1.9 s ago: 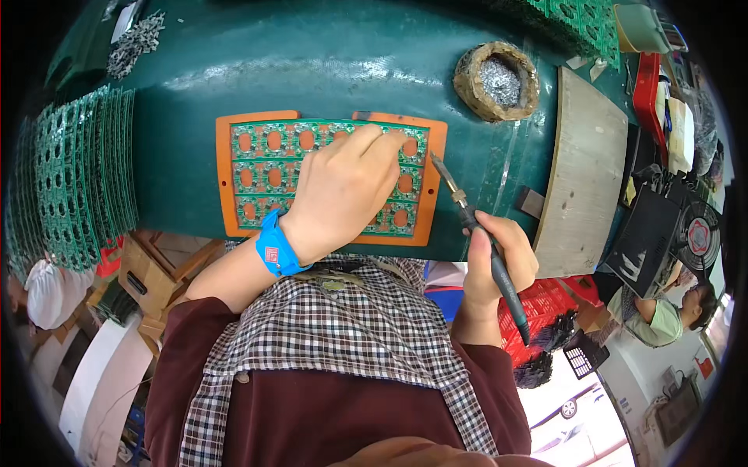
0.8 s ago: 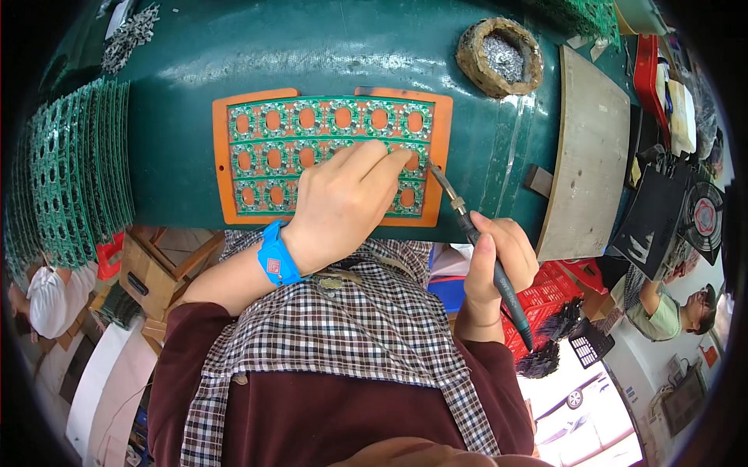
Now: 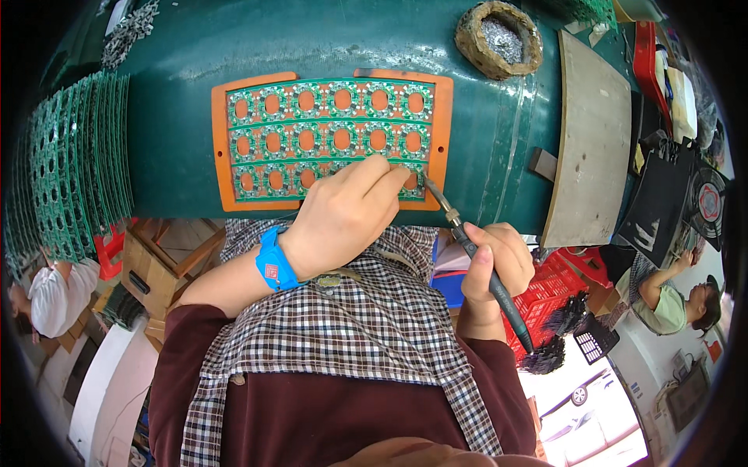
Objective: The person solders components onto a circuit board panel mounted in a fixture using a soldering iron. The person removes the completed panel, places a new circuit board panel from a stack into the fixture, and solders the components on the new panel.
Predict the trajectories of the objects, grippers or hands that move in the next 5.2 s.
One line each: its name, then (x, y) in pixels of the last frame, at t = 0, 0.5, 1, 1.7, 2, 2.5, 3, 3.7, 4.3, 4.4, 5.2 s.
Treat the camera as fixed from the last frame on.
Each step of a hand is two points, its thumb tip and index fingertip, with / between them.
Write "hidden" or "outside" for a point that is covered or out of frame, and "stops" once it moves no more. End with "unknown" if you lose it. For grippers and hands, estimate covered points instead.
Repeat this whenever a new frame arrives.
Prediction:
soldering iron: (476, 252) (475, 259) (472, 266) (473, 231) (468, 225) (475, 231) (469, 230) (471, 190) (458, 185) (469, 190) (464, 223)
thin solder wire: (411, 172) (411, 173) (389, 179) (398, 146) (406, 149) (383, 113) (379, 97) (407, 110) (392, 101) (392, 100) (385, 132)
left hand: (384, 191)/(405, 168) (383, 200)/(399, 171) (373, 193)/(382, 178) (383, 161)/(389, 149) (385, 167)/(392, 153) (362, 130)/(369, 120) (363, 112)/(370, 100) (387, 130)/(399, 113) (375, 118)/(387, 103) (371, 120)/(384, 104) (366, 151)/(378, 134)
right hand: (476, 242)/(472, 228) (475, 247)/(474, 233) (470, 257)/(469, 243) (471, 217)/(471, 205) (463, 211)/(464, 199) (479, 216)/(475, 204) (474, 220)/(469, 206) (469, 179)/(469, 164) (456, 169)/(456, 155) (465, 175)/(465, 161) (461, 206)/(458, 194)

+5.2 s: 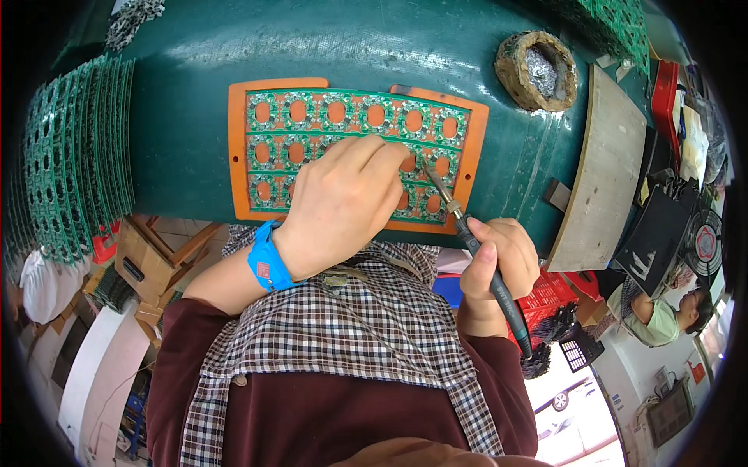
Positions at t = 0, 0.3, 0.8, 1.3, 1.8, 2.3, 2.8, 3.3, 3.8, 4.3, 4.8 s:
soldering iron: (479, 252) (471, 248) (460, 277) (453, 279) (467, 259) (469, 252) (455, 276) (478, 248) (471, 214) (459, 210) (452, 241)
thin solder wire: (410, 152) (414, 156) (406, 190) (389, 188) (392, 165) (409, 164) (395, 185) (388, 133) (408, 121) (396, 111) (391, 146)
left hand: (388, 169)/(403, 154) (390, 181)/(402, 163) (384, 205)/(401, 189) (371, 202)/(381, 190) (377, 181)/(387, 172) (387, 182)/(396, 166) (378, 195)/(390, 187) (373, 151)/(376, 142) (393, 131)/(401, 121) (381, 129)/(381, 117) (374, 164)/(381, 154)
right hand: (479, 236)/(477, 222) (469, 231)/(468, 220) (462, 267)/(459, 253) (453, 264)/(450, 251) (469, 248)/(468, 233) (473, 243)/(467, 227) (456, 268)/(453, 252) (483, 235)/(479, 221) (470, 195)/(468, 180) (452, 186)/(452, 174) (453, 227)/(450, 213)

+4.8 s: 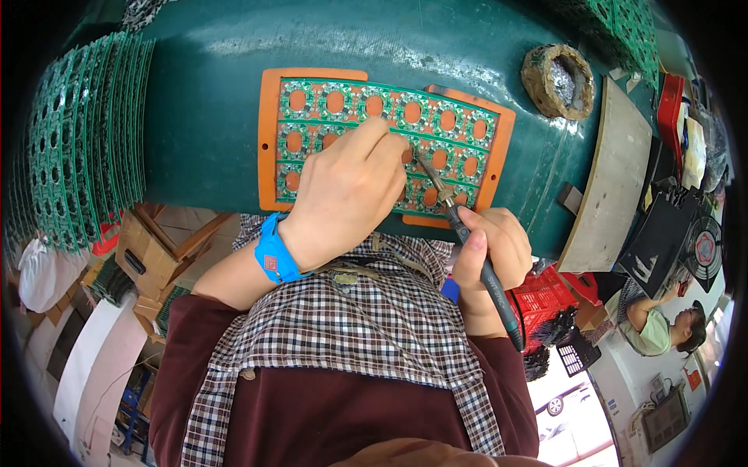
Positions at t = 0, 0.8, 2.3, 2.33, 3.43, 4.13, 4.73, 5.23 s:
soldering iron: (467, 239) (483, 242) (472, 270) (471, 273) (473, 238) (476, 208) (462, 203) (454, 234)
thin solder wire: (410, 144) (415, 144) (405, 178) (403, 178) (405, 145) (412, 110) (403, 104) (399, 138)
left hand: (393, 161)/(401, 151) (394, 159)/(407, 146) (387, 196)/(399, 183) (386, 197)/(397, 182) (390, 162)/(396, 150) (396, 130)/(400, 119) (388, 117)/(394, 109) (384, 151)/(391, 142)
right hand: (468, 225)/(466, 212) (485, 228)/(482, 215) (480, 259)/(471, 245) (477, 258)/(470, 245) (474, 224)/(473, 210) (475, 188)/(474, 174) (460, 182)/(461, 169) (455, 220)/(454, 205)

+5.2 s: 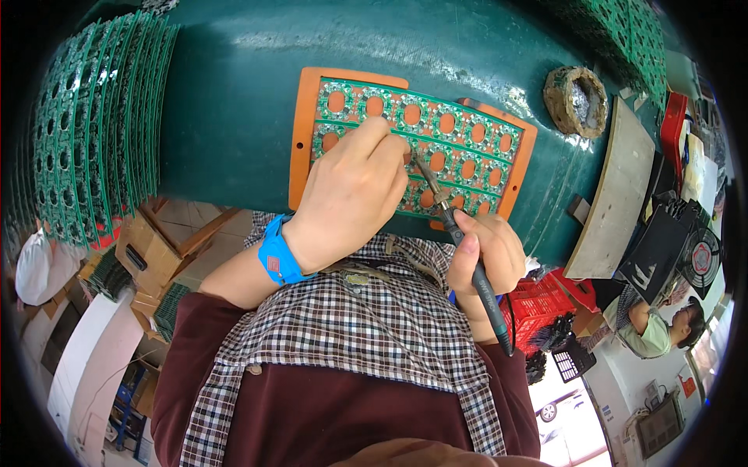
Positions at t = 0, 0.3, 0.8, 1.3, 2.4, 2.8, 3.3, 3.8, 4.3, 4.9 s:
soldering iron: (462, 243) (464, 271) (453, 273) (463, 254) (469, 215) (449, 205) (468, 225) (443, 236) (438, 263) (423, 264)
thin solder wire: (410, 147) (402, 175) (387, 178) (388, 156) (387, 106) (393, 106) (382, 139) (389, 143) (384, 173) (368, 181)
left hand: (395, 159)/(402, 150) (388, 187)/(395, 178) (375, 190)/(381, 182) (379, 173)/(381, 163) (372, 124)/(375, 110) (377, 124)/(380, 114) (369, 155)/(373, 143) (369, 159)/(377, 147) (366, 184)/(376, 174) (351, 188)/(358, 178)
right hand: (463, 230)/(463, 214) (468, 259)/(466, 244) (455, 262)/(452, 249) (461, 245)/(463, 228) (466, 198)/(468, 182) (450, 190)/(451, 175) (468, 211)/(467, 196) (444, 223)/(444, 212) (440, 251)/(438, 242) (427, 252)/(425, 242)

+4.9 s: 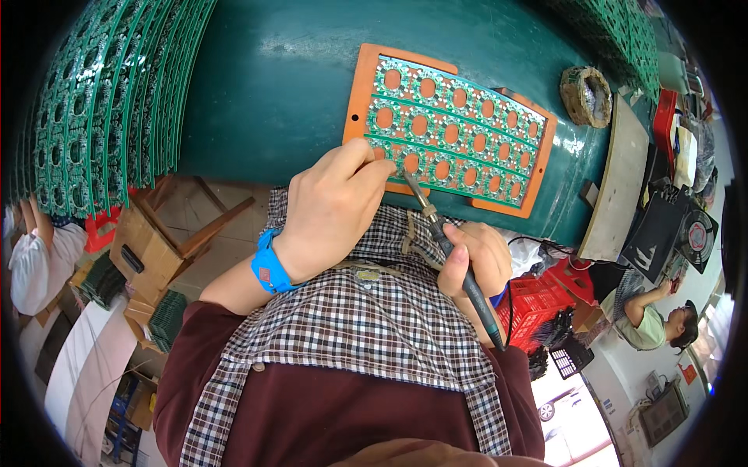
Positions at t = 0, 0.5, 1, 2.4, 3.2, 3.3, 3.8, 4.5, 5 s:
soldering iron: (451, 251) (464, 220) (480, 187) (465, 238) (441, 243) (437, 242) (443, 210) (459, 191) (453, 178)
thin solder wire: (395, 168) (404, 130) (406, 91) (394, 143) (381, 157) (382, 160) (380, 122) (369, 97) (384, 89)
left hand: (377, 175)/(386, 164) (393, 146)/(394, 135) (399, 110)/(397, 102) (381, 155)/(386, 145) (369, 166)/(372, 157) (368, 169)/(372, 160) (372, 129)/(370, 123) (360, 110)/(360, 102) (376, 99)/(373, 91)
right hand: (455, 239)/(453, 228) (465, 206)/(465, 193) (476, 172)/(476, 157) (467, 226)/(465, 214) (434, 226)/(433, 214) (432, 227)/(432, 214) (438, 194)/(439, 179) (456, 177)/(455, 164) (444, 162)/(450, 147)

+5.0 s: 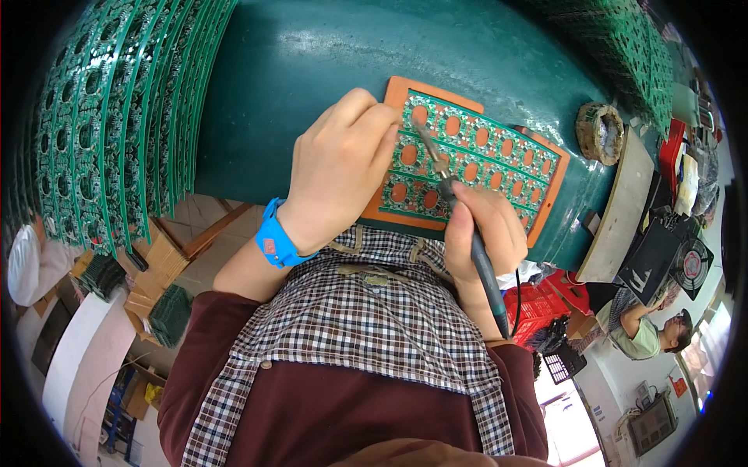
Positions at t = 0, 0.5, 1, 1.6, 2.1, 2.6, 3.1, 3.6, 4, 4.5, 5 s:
soldering iron: (463, 216) (590, 227) (576, 219) (565, 206) (564, 205) (563, 208) (566, 208) (588, 214) (621, 241) (674, 136) (664, 118)
green circuit board panel: (479, 175) (479, 175) (479, 175) (466, 164) (466, 160) (464, 160) (228, 67) (126, 89) (130, 74) (138, 56) (138, 56)
thin solder wire: (401, 119) (353, 157) (371, 156) (363, 133) (368, 136) (345, 136) (186, 179) (106, 219) (108, 217) (159, 167) (98, 240)
left hand: (393, 129)/(389, 121) (358, 143)/(359, 138) (375, 138)/(370, 138) (366, 131)/(355, 132) (371, 128)/(359, 130) (372, 142)/(351, 115) (144, 156)/(126, 173) (108, 155)/(108, 170) (111, 156)/(111, 171) (109, 141)/(109, 150) (101, 176)/(99, 182)
right hand: (456, 200)/(462, 186) (591, 217)/(600, 209) (571, 197)/(580, 186) (556, 189)/(561, 179) (555, 186)/(561, 176) (556, 191)/(559, 180) (561, 193)/(565, 180) (584, 201)/(588, 187) (622, 218)/(629, 204) (664, 126)/(674, 126) (657, 115)/(670, 119)

